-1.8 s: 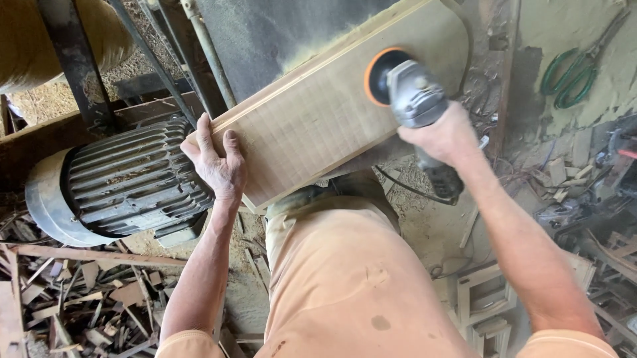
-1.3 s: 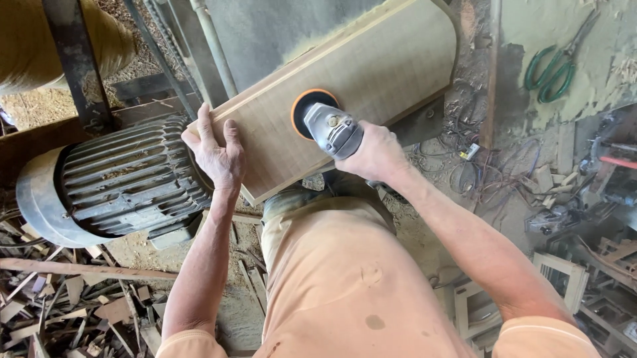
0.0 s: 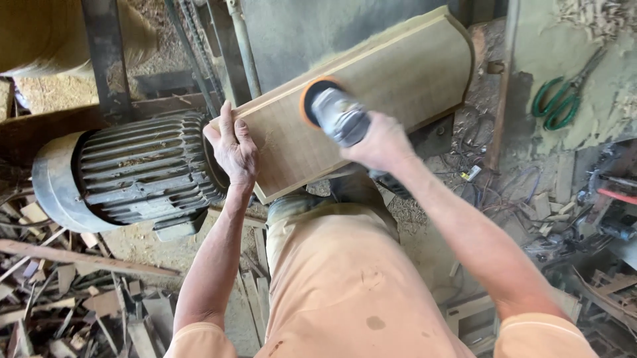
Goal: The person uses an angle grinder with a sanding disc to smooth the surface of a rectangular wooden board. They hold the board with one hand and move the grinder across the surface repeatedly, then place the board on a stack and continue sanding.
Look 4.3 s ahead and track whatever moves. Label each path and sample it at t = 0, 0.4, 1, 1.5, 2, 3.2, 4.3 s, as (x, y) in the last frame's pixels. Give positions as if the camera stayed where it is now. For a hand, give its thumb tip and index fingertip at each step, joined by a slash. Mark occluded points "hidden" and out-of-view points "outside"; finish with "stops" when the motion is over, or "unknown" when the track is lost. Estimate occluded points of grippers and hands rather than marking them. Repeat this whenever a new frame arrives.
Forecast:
angle grinder with orange sanding disc: (348, 127) (443, 101) (497, 90) (429, 130) (355, 175) (493, 103) (375, 166)
left hand: (238, 121)/(226, 102) (249, 119)/(228, 102) stops
right hand: (342, 149)/(357, 132) (423, 123)/(435, 112) (477, 109)/(490, 107) (407, 155)/(423, 142) (347, 194)/(364, 176) (475, 119)/(482, 114) (359, 191)/(377, 174)

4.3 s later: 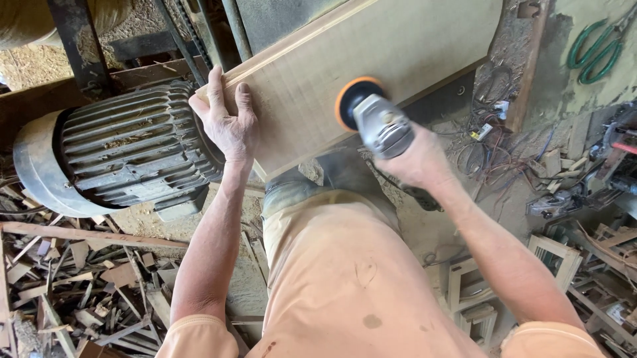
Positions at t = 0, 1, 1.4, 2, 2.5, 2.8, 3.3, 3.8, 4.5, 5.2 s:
angle grinder with orange sanding disc: (388, 135) (536, 33) (520, 45) (390, 130) (385, 122) (457, 72) (539, 8) (486, 42) (339, 112) (502, 14)
light wooden board with curved end: (356, 72) (359, 55) (359, 58) (351, 68) (353, 67) (356, 63) (354, 58) (356, 61) (345, 71) (355, 67)
left hand: (243, 86)/(217, 67) (245, 83)/(218, 66) (245, 83)/(217, 65) (241, 88)/(215, 69) (237, 88)/(214, 68) (238, 86)/(216, 65) (240, 86)/(217, 67) (239, 86)/(216, 67) (223, 93)/(205, 71) (229, 90)/(211, 73)
right hand: (371, 165)/(390, 145) (508, 56)/(515, 46) (493, 72)/(500, 58) (371, 159)/(389, 137) (370, 150)/(387, 132) (423, 99)/(444, 87) (511, 34)/(519, 26) (463, 72)/(469, 54) (324, 142)/(346, 119) (475, 45)/(480, 26)

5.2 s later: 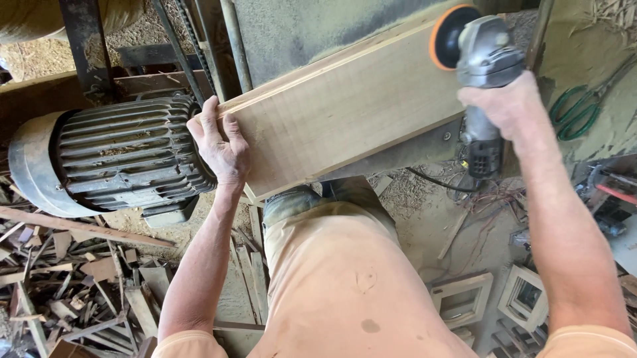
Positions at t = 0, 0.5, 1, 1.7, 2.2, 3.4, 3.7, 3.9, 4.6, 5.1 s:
angle grinder with orange sanding disc: (488, 78) (459, 78) (331, 117) (249, 151) (395, 106) (279, 148) (323, 128) (362, 110) (504, 47) (352, 116)
light wooden board with curved end: (350, 105) (350, 106) (340, 111) (336, 116) (342, 115) (367, 106) (369, 101) (375, 99) (370, 99) (367, 103)
left hand: (228, 116)/(212, 98) (225, 118)/(210, 100) (266, 183)/(234, 163) (273, 191)/(244, 169) (270, 191)/(226, 172) (298, 192)/(296, 200) stops
right hand: (462, 101)/(468, 85) (436, 102)/(442, 91) (316, 143)/(334, 126) (240, 179)/(260, 155) (367, 135)/(384, 118) (271, 180)/(290, 158) (307, 158)/(327, 139) (337, 141)/(356, 126) (473, 71)/(481, 57) (330, 148)/(347, 128)

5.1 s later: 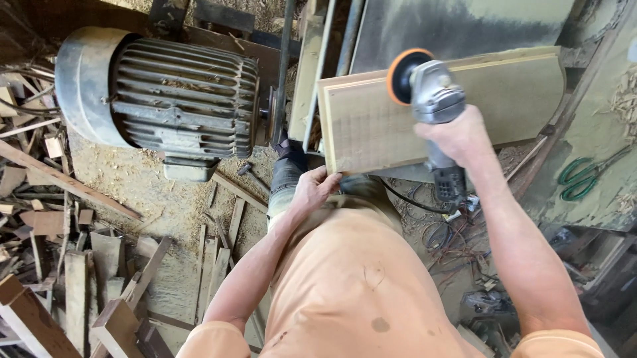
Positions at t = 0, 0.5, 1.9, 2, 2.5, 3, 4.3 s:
angle grinder with orange sanding disc: (439, 111) (378, 119) (418, 136) (406, 140) (374, 145) (367, 146) (551, 131)
right hand: (410, 134)/(426, 122) (361, 143)/(382, 129) (396, 159)/(412, 149) (386, 165)/(403, 154) (352, 172)/(369, 159) (349, 173)/(367, 158) (523, 141)/(530, 130)

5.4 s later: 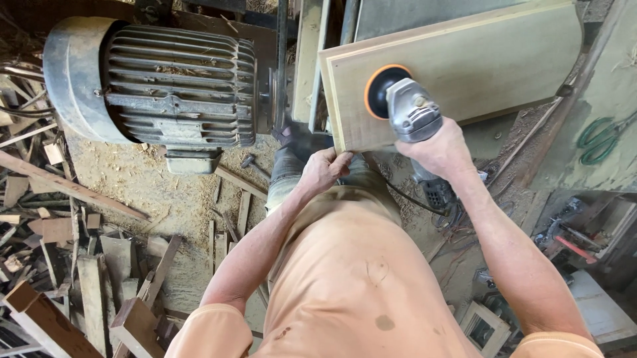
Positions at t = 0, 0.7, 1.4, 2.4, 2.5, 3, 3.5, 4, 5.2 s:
angle grinder with orange sanding disc: (416, 122) (376, 130) (444, 109) (468, 132) (456, 135) (429, 138) (406, 146) (376, 162) (482, 142)
light wooden board with curved end: (450, 76) (450, 73) (454, 72) (467, 66) (464, 69) (450, 79) (446, 88) (444, 90) (448, 83)
left hand: (352, 156)/(348, 167) (351, 155)/(348, 165) (355, 154)/(350, 166) (337, 61)/(342, 48) (335, 57)/(340, 46) (334, 54)/(339, 43) (325, 66)/(336, 43) (324, 75)/(336, 52) (326, 74)/(337, 43)
right hand: (393, 146)/(410, 134) (361, 154)/(382, 135) (417, 136)/(432, 125) (448, 150)/(458, 150) (435, 153)/(449, 158) (410, 156)/(417, 153) (389, 166)/(397, 161) (364, 184)/(379, 170) (460, 158)/(465, 151)

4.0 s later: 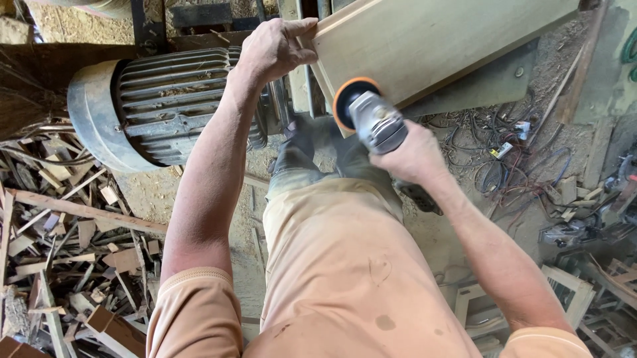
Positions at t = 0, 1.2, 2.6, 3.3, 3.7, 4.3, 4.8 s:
angle grinder with orange sanding disc: (382, 132) (497, 83) (382, 134) (432, 112) (534, 60) (403, 104) (401, 100)
left hand: (311, 57)/(317, 31) (313, 56)/(317, 22) stops
right hand: (374, 157)/(389, 141) (476, 106)/(481, 97) (372, 156)/(388, 135) (415, 137)/(424, 129) (505, 80)/(513, 64) (391, 128)/(407, 116) (393, 125)/(406, 115)

